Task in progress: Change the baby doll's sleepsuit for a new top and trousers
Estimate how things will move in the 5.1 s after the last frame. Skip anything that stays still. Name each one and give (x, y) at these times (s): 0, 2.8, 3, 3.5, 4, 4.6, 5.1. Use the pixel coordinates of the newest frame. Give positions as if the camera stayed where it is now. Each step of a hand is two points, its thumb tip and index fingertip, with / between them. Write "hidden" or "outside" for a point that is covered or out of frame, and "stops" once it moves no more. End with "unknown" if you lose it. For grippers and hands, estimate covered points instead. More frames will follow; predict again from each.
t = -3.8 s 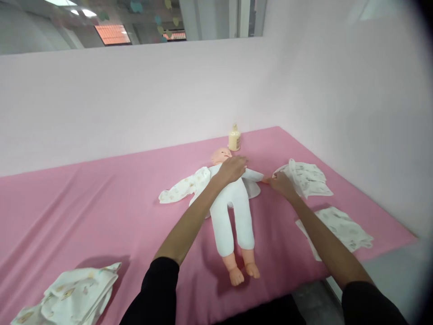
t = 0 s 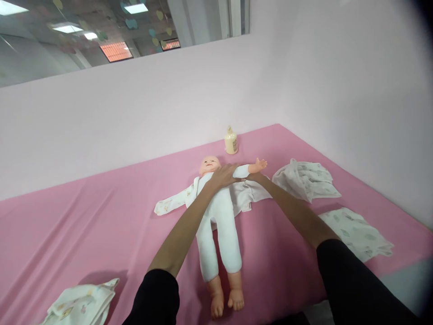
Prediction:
left hand: (245, 179)/(239, 169) (261, 178)/(256, 169) (259, 178)/(254, 172) (255, 179)/(250, 177) (253, 178)/(247, 180) (247, 182)/(248, 178) (244, 184)/(244, 179)

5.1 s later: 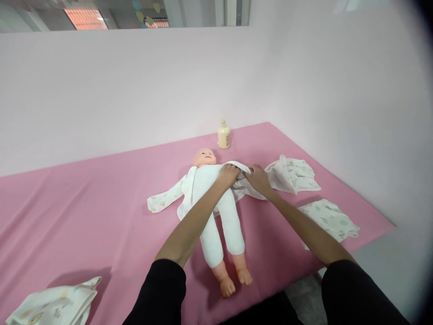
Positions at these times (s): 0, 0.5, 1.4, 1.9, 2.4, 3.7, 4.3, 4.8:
baby doll with white cloth body: (214, 191) (214, 194) (213, 198) (213, 198) (213, 198) (213, 198) (213, 198) (210, 202)
white printed long-sleeved baby top: (239, 183) (232, 181) (225, 186) (227, 186) (224, 187) (220, 186) (211, 190) (207, 195)
left hand: (237, 178)/(236, 173) (210, 180)/(204, 172) (195, 204)/(194, 198) (192, 177)/(183, 173) unknown
right hand: (245, 172)/(248, 172) (232, 172)/(233, 175) (227, 194)/(226, 195) (225, 168)/(230, 171) (208, 160)/(210, 164) (211, 164)/(214, 163) (239, 207)/(240, 207) (226, 212)/(229, 215)

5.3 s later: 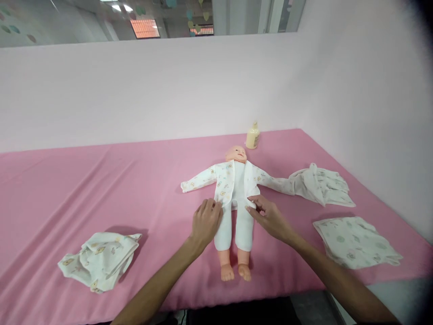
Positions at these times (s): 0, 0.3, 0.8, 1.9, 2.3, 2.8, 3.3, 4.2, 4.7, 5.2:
right hand: (248, 208)/(247, 204) (251, 174)/(256, 176) (239, 162)/(241, 165) (240, 158)/(240, 161) (237, 159)/(235, 161) (236, 161)/(234, 164) (238, 160)/(236, 162) (235, 161)/(235, 163) (234, 162)/(233, 163) (236, 165)/(232, 167)

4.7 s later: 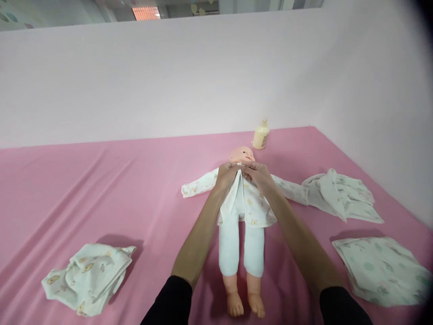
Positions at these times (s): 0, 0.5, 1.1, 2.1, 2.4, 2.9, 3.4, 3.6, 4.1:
left hand: (244, 165)/(242, 170) (241, 164)/(240, 168) (240, 165)/(240, 169) (241, 172)/(239, 173) (238, 180)/(232, 183) (229, 174)/(229, 174) (226, 169)/(229, 172) (233, 172)/(235, 177) (237, 174)/(238, 177)
right hand: (241, 167)/(239, 168) (243, 170)/(238, 172) (243, 178)/(234, 167) (239, 176)/(240, 164) (240, 185)/(241, 176) (246, 187)/(248, 186) (254, 182)/(261, 180) (254, 178)/(256, 179) (251, 177)/(247, 175)

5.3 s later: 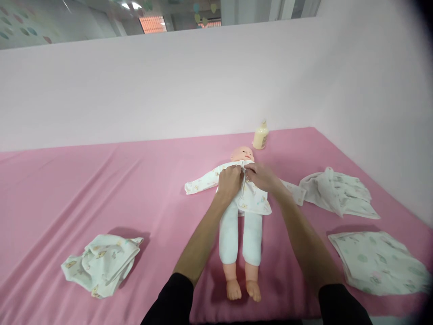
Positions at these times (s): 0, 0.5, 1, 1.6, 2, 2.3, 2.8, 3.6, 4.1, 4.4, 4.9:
right hand: (249, 171)/(252, 177) (243, 169)/(244, 169) (242, 170)/(241, 173) (242, 170)/(242, 177) (243, 171)/(242, 174) (241, 169)/(244, 172) (242, 168)/(245, 173) (243, 171)/(239, 168) (244, 170)/(240, 171) (244, 170)/(241, 172) (244, 171)/(242, 175)

